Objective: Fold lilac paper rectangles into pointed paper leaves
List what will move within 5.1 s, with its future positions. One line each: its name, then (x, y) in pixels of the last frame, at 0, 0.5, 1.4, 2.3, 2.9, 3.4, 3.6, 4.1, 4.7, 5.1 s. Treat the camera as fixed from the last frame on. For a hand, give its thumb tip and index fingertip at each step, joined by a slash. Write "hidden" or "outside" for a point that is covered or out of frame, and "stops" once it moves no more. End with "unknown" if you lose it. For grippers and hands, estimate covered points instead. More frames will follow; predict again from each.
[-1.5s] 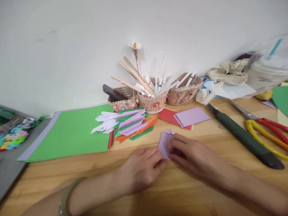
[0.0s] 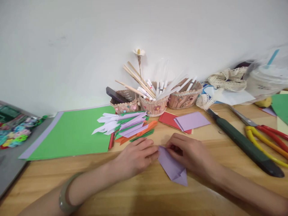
lilac paper rectangle: (173, 166) (173, 166) (172, 167) (164, 149) (163, 148) stops
left hand: (158, 155)/(161, 154) (156, 156)/(161, 153) (153, 158)/(161, 153) (151, 158)/(155, 156) (155, 152)/(154, 156) (156, 155)/(154, 158) (156, 155)/(154, 158) (155, 155)/(154, 159) (154, 155)/(153, 158) (153, 155)/(160, 155)
right hand: (169, 146)/(168, 150) (171, 152)/(163, 150) (172, 153)/(165, 152) (182, 148)/(177, 151) (178, 153)/(176, 155) (174, 149)/(176, 155) (174, 147)/(175, 152) (173, 146)/(175, 152) (173, 146)/(175, 151) (174, 148)/(170, 150)

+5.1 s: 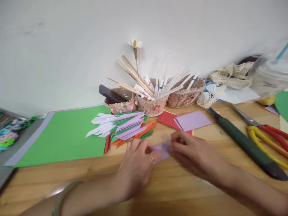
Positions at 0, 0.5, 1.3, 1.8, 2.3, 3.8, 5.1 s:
lilac paper rectangle: (161, 151) (161, 151) (162, 155) (161, 164) (160, 150) stops
left hand: (152, 158)/(159, 158) (152, 164)/(158, 160) (146, 160)/(147, 158) (155, 161)/(155, 148) (155, 156)/(154, 153) (152, 152)/(152, 151) (149, 148)/(148, 152)
right hand: (175, 151)/(170, 153) (182, 157)/(172, 158) (184, 166)/(178, 174) (174, 157)/(160, 152) (172, 154)/(169, 151) (173, 152)/(168, 151) (170, 146)/(172, 151)

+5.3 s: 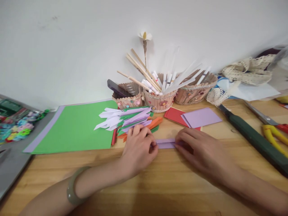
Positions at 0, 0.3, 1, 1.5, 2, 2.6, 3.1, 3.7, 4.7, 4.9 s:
lilac paper rectangle: (165, 143) (163, 144) (169, 144) (168, 146) (168, 146) (165, 153) (166, 152) (165, 149) (168, 148) (169, 148)
left hand: (155, 144)/(152, 147) (153, 143)/(155, 141) (151, 157)/(169, 151) (148, 152)/(168, 153) (148, 152)/(169, 155) (152, 154)/(166, 161) (162, 157)/(162, 157) (158, 150)/(161, 151) (158, 154)/(163, 148) (160, 152)/(160, 151)
right hand: (178, 142)/(179, 146) (180, 149)/(169, 146) (185, 152)/(172, 146) (187, 159)/(170, 149) (188, 158)/(171, 149) (184, 154)/(168, 147) (179, 157)/(176, 156) (173, 145)/(172, 148) (174, 141)/(178, 144) (180, 140)/(179, 144)

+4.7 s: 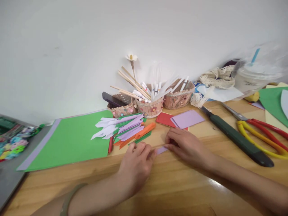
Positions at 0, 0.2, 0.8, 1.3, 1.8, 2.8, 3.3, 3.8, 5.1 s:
lilac paper rectangle: (161, 150) (162, 149) (161, 151) (161, 152) (130, 123) (135, 127) stops
lilac paper rectangle: (189, 119) (189, 119) (189, 119) (189, 119) (186, 118) (174, 139) (166, 152) (163, 152) (164, 150)
stack of lilac paper rectangles: (187, 121) (187, 121) (187, 121) (187, 121) (187, 121) (182, 119) stops
left hand: (152, 156)/(157, 150) (153, 154)/(154, 154) (157, 159)/(158, 163) (148, 153)/(151, 154) (122, 121)/(122, 129) (143, 147)/(144, 149) (161, 162)/(156, 166) (152, 160)/(157, 166) (149, 159)/(160, 154)
right hand: (166, 143)/(169, 145) (170, 141)/(170, 145) (167, 159)/(162, 162) (176, 151)/(171, 156) (190, 123)/(182, 124) unknown

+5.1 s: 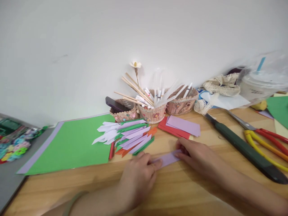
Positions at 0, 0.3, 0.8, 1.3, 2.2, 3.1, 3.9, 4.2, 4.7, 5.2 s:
lilac paper rectangle: (166, 158) (167, 159) (167, 158) (168, 158) (168, 158) (165, 161) (168, 160) (178, 151) (171, 152) (170, 151)
left hand: (150, 168)/(162, 162) (147, 175)/(159, 160) (148, 177)/(157, 162) (153, 175)/(160, 163) (155, 177)/(161, 167) (149, 177)/(152, 177) (161, 175)/(172, 170) (162, 172)/(167, 163) (160, 176)/(164, 169) (162, 176)/(164, 173)
right hand: (178, 151)/(179, 153) (180, 151)/(178, 152) (185, 182)/(167, 167) (194, 181)/(173, 169) (197, 181)/(174, 166) (177, 155)/(175, 150) (184, 182)/(168, 173) (175, 166)/(172, 168) (176, 168)/(168, 160) (176, 161)/(175, 169)

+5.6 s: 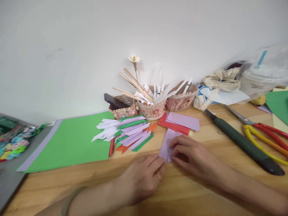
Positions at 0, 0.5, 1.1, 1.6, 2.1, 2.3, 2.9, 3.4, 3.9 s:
lilac paper rectangle: (169, 145) (169, 145) (170, 144) (171, 144) (173, 152) (181, 170) (181, 176) stops
left hand: (164, 169)/(166, 168) (166, 166)/(165, 167) (166, 164)/(164, 165) (166, 165)/(164, 165) (160, 164)/(162, 162) (160, 162)/(164, 159) (157, 164)/(165, 158) (158, 164)/(164, 157) (162, 163)/(167, 158)
right hand: (175, 153)/(175, 161) (174, 154)/(175, 159) (187, 163)/(169, 165) (186, 163)/(170, 167) (189, 167)/(186, 175) (186, 178)/(177, 183) (178, 150)/(177, 154) (173, 152)/(169, 154) (178, 160)/(169, 157)

